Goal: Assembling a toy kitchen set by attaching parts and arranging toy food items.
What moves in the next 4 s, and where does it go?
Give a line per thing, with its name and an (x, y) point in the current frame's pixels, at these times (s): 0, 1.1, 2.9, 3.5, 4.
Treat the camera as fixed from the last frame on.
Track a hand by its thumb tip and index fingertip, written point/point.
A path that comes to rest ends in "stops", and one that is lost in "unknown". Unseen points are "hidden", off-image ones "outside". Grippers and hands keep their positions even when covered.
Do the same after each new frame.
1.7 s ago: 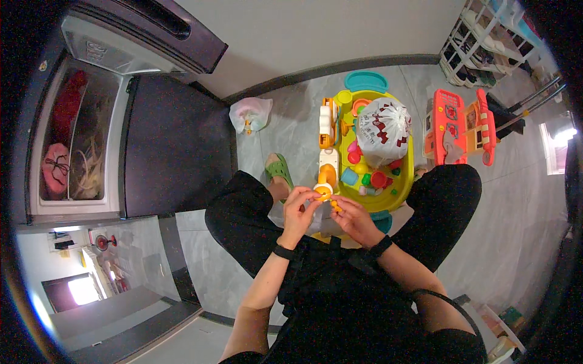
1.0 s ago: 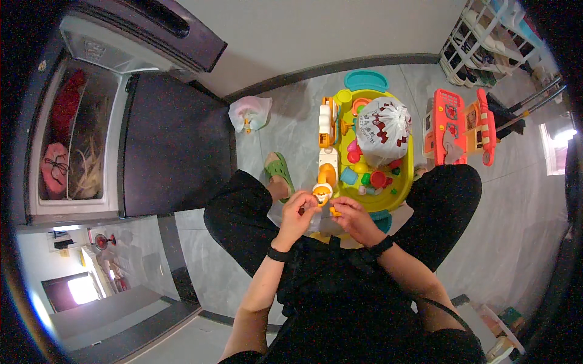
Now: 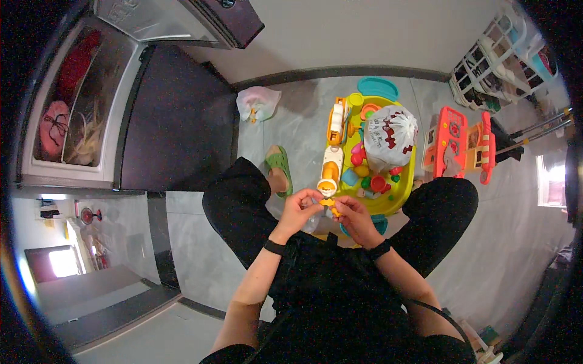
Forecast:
round orange toy cap: (327, 202) (327, 189) stops
left hand: (322, 208)/(321, 199) (321, 195)/(316, 190) (321, 196)/(316, 190) (322, 193)/(320, 181) (324, 194)/(325, 179)
right hand: (339, 203)/(333, 202) (336, 195)/(337, 192) (335, 193)/(336, 193) (335, 192)/(339, 188) (334, 193)/(336, 180)

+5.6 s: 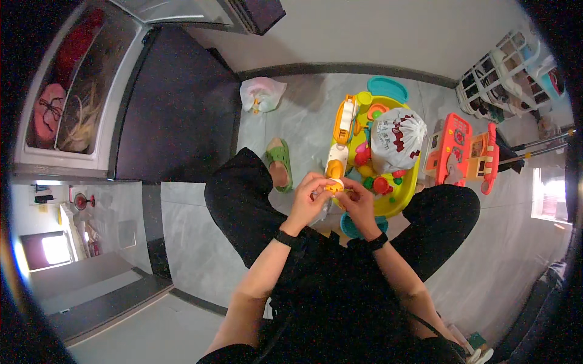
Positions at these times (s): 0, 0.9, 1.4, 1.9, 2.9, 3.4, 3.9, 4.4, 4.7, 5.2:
small orange toy knob piece: hidden hidden (357, 193) (353, 190) (344, 185) (342, 185) (342, 185) (343, 184) (343, 184) (351, 186)
left hand: (330, 191)/(333, 184) (327, 192)/(332, 183) (321, 187)/(321, 183) (323, 188)/(323, 184) stops
right hand: (337, 192)/(339, 181) (337, 195)/(341, 184) (364, 187)/(355, 184) (361, 190)/(355, 182) (346, 191)/(347, 181) (345, 193)/(346, 183) (345, 193)/(347, 184) (345, 193)/(348, 184) stops

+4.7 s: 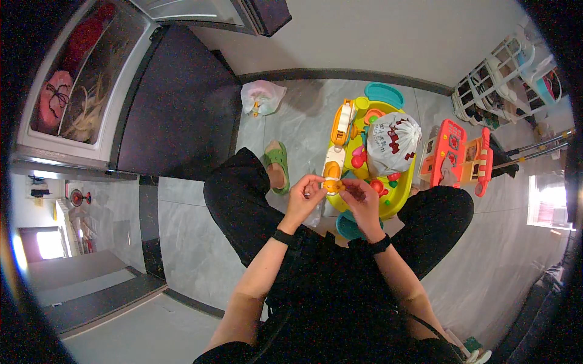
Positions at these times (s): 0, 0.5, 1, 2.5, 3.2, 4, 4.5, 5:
small orange toy knob piece: (340, 184) (347, 186) (339, 185) hidden (322, 178) (315, 176) (315, 173) (316, 170)
left hand: (326, 191)/(323, 181) (326, 190)/(324, 181) (326, 190)/(324, 181) (323, 185)/(324, 183) (318, 177)/(324, 176) (309, 174)/(311, 177) (308, 171)/(311, 177) (309, 167)/(310, 172)
right hand: (342, 192)/(344, 183) (346, 190)/(349, 182) (340, 190)/(343, 182) (333, 200)/(335, 181) (334, 199)/(336, 185) (336, 199)/(336, 189) (331, 200)/(333, 195) (337, 197)/(337, 192)

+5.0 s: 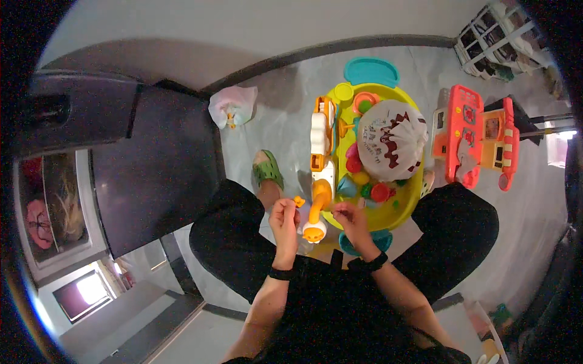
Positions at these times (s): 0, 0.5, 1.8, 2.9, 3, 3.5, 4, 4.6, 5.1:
small orange toy knob piece: (299, 201) (284, 192) (320, 170) (356, 218) (351, 219) (350, 218) (352, 218) (349, 221) (348, 223)
left hand: (290, 200)/(293, 204) (278, 193)/(280, 195) (316, 175)/(316, 170) (303, 213)/(305, 209) (305, 211)/(306, 207) (312, 202)/(312, 199) (312, 201)/(313, 199) (310, 202)/(310, 200) (308, 203)/(309, 201)
right hand: (334, 214)/(334, 208) (339, 210)/(339, 203) (322, 175)/(323, 166) (356, 225)/(356, 210) (354, 225)/(353, 210) (353, 224)/(351, 210) (352, 225)/(352, 213) (349, 228)/(350, 214) (348, 231)/(349, 216)

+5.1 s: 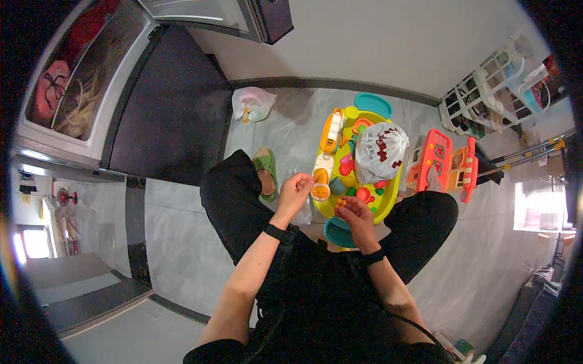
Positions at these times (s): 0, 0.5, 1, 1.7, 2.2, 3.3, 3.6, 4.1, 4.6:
small orange toy knob piece: (342, 203) (341, 204) (339, 203) (323, 206) stops
left hand: (312, 181)/(312, 180) (312, 181)/(312, 181) (314, 192)/(312, 187) (315, 201)/(315, 193) (314, 201)/(314, 193) (315, 201)/(315, 192) (316, 201)/(317, 192) stops
right hand: (341, 209)/(342, 198) (341, 208)/(342, 199) (339, 209)/(340, 200) (325, 210)/(322, 201) (324, 206)/(326, 196) (333, 203)/(325, 200) stops

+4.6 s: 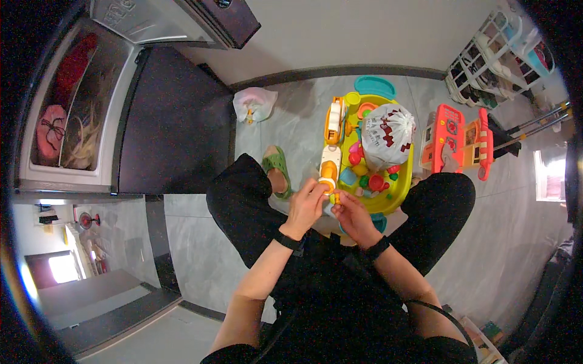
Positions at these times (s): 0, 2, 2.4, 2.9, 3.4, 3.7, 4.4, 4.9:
small orange toy knob piece: (335, 197) (338, 193) (340, 193) (342, 193) (344, 192) (347, 190) hidden hidden
clear plastic bag: (310, 217) (310, 217) (310, 217) (310, 217) (310, 217) (310, 217) (286, 206) (362, 242)
left hand: (325, 196)/(327, 188) (323, 195)/(323, 187) (319, 193)/(316, 186) (321, 189)/(318, 186) (334, 194)/(325, 187) (335, 193)/(325, 185) (318, 193)/(315, 191) (295, 186)/(291, 182)
right hand: (343, 194)/(335, 191) (336, 195)/(337, 187) (344, 202)/(346, 196) (346, 203)/(347, 198) (340, 195)/(338, 187) (343, 192)/(342, 185) (328, 226)/(327, 216) (410, 250)/(404, 241)

